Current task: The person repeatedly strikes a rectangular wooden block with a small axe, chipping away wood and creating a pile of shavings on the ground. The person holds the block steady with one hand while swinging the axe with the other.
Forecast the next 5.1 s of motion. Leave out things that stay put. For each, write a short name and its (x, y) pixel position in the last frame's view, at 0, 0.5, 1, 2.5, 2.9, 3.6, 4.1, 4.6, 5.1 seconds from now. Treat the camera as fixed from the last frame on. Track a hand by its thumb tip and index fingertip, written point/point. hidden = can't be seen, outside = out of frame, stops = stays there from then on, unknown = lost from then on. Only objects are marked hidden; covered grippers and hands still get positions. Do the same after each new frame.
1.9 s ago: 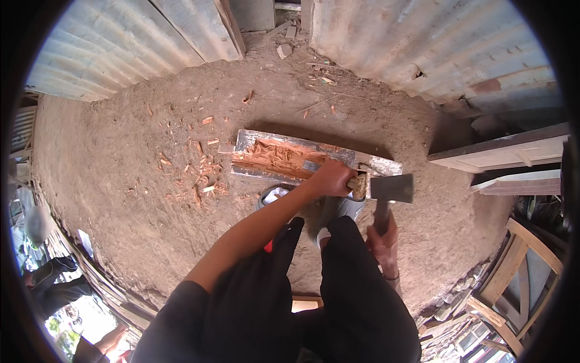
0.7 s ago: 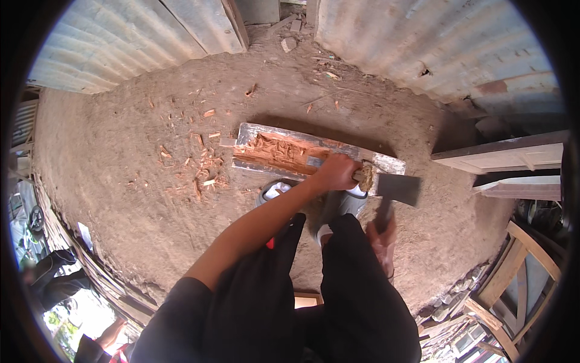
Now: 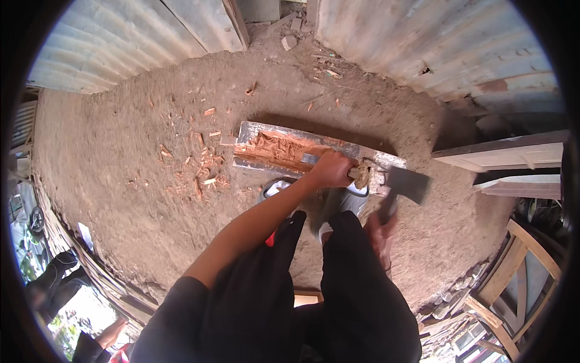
left hand: (346, 179)/(350, 168) (346, 173)/(346, 163) (339, 176)/(340, 167) (343, 171)/(349, 161) (341, 171)/(347, 162) (340, 164)/(344, 156) (340, 167)/(341, 159) (338, 168)/(341, 160) (336, 157)/(334, 148)
right hand: (374, 215)/(380, 203) (367, 216)/(374, 202) (374, 216)/(380, 202) (378, 214)/(388, 201) (375, 204)/(385, 191) (387, 204)/(394, 194) (382, 203)/(390, 193) (394, 204)/(404, 195) (380, 215)/(388, 200)

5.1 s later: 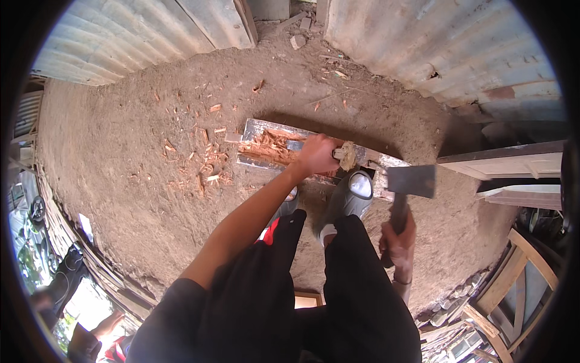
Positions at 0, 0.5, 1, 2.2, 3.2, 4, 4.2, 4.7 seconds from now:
left hand: (341, 162)/(340, 153) (344, 172)/(348, 160) (341, 172)/(343, 164) (340, 167)/(342, 159) (331, 163)/(334, 153) (325, 167)/(325, 153) (325, 164)/(322, 147) (344, 189)/(349, 172)
right hand: (383, 222)/(392, 207) (404, 226)/(411, 211) (370, 211)/(379, 193) (361, 206)/(373, 189) (357, 205)/(363, 195) (348, 205)/(352, 192) (349, 205)/(351, 191) (373, 216)/(378, 204)

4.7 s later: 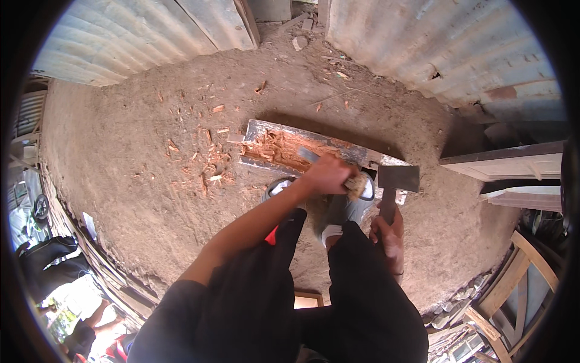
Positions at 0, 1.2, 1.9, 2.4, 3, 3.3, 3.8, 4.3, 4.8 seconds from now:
left hand: (346, 190)/(352, 173) (324, 171)/(326, 153) (322, 158)/(325, 142) (321, 160)/(320, 145) (312, 179)/(322, 167) (336, 187)/(345, 176) (357, 190)/(366, 177) (358, 188)/(366, 175) (362, 167)/(358, 156)
right hand: (375, 218)/(381, 206) (353, 197)/(363, 176) (353, 196)/(360, 176) (353, 200)/(359, 181) (365, 211)/(370, 197) (371, 213)/(377, 200) (394, 226)/(402, 211) (380, 224)/(388, 210) (373, 223)/(383, 206)

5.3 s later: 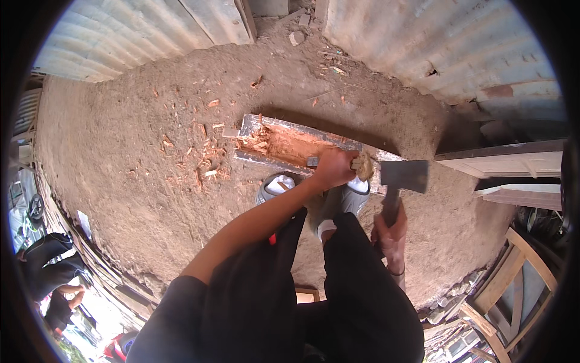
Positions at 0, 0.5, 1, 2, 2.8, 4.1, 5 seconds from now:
left hand: (353, 171)/(354, 161) (351, 174)/(355, 164) (357, 172)/(355, 164) (353, 176)/(354, 167) (353, 175)/(354, 165) (350, 175)/(349, 163) (347, 181)/(351, 170)
right hand: (380, 214)/(387, 201) (386, 210)/(394, 197) (378, 210)/(386, 200) (388, 210)/(395, 198) (381, 217)/(386, 207) (385, 216)/(392, 206) (391, 224)/(397, 212)

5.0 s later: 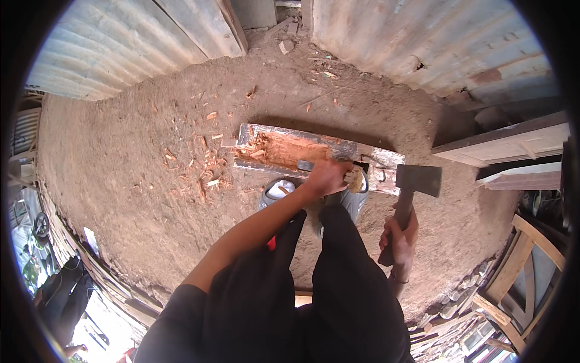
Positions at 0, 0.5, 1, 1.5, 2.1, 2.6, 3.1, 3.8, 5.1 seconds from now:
left hand: (344, 181)/(347, 170) (347, 177)/(347, 166) (347, 172)/(346, 163) (348, 169)/(346, 161) (347, 185)/(346, 170) (355, 206)/(370, 188) (330, 186)/(339, 163) (335, 186)/(351, 171) (224, 230)/(222, 227)
right hand: (390, 218)/(395, 206) (379, 212)/(384, 200) (387, 207)/(392, 198) (408, 198)/(399, 196) (407, 205)/(407, 199) (380, 208)/(375, 213) (385, 206)/(385, 208) (387, 209)/(384, 214) (357, 211)/(370, 200)

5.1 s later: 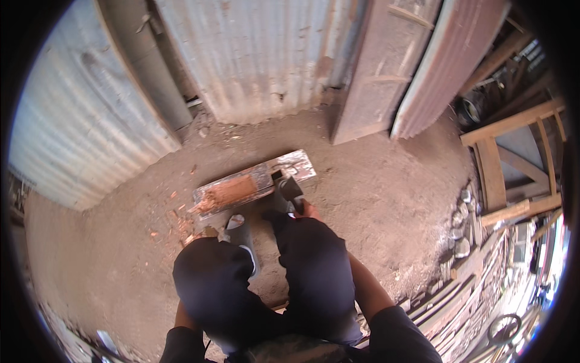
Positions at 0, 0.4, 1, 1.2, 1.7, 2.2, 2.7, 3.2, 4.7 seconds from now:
left hand: (207, 267)/(206, 267) (192, 287)/(191, 289) (238, 230)/(239, 225) (243, 240)/(244, 230) (280, 207)/(284, 192) (277, 193)/(277, 180) (280, 188)/(281, 178) (284, 187)/(279, 180) (292, 185)/(287, 181)
right hand: (291, 210)/(297, 200) (291, 205)/(295, 204) (279, 193)/(284, 200) (280, 196)/(284, 202) (289, 189)/(293, 198) (291, 183)/(293, 193) (290, 178)/(292, 188) (290, 174)/(293, 183) (298, 173)/(301, 181)

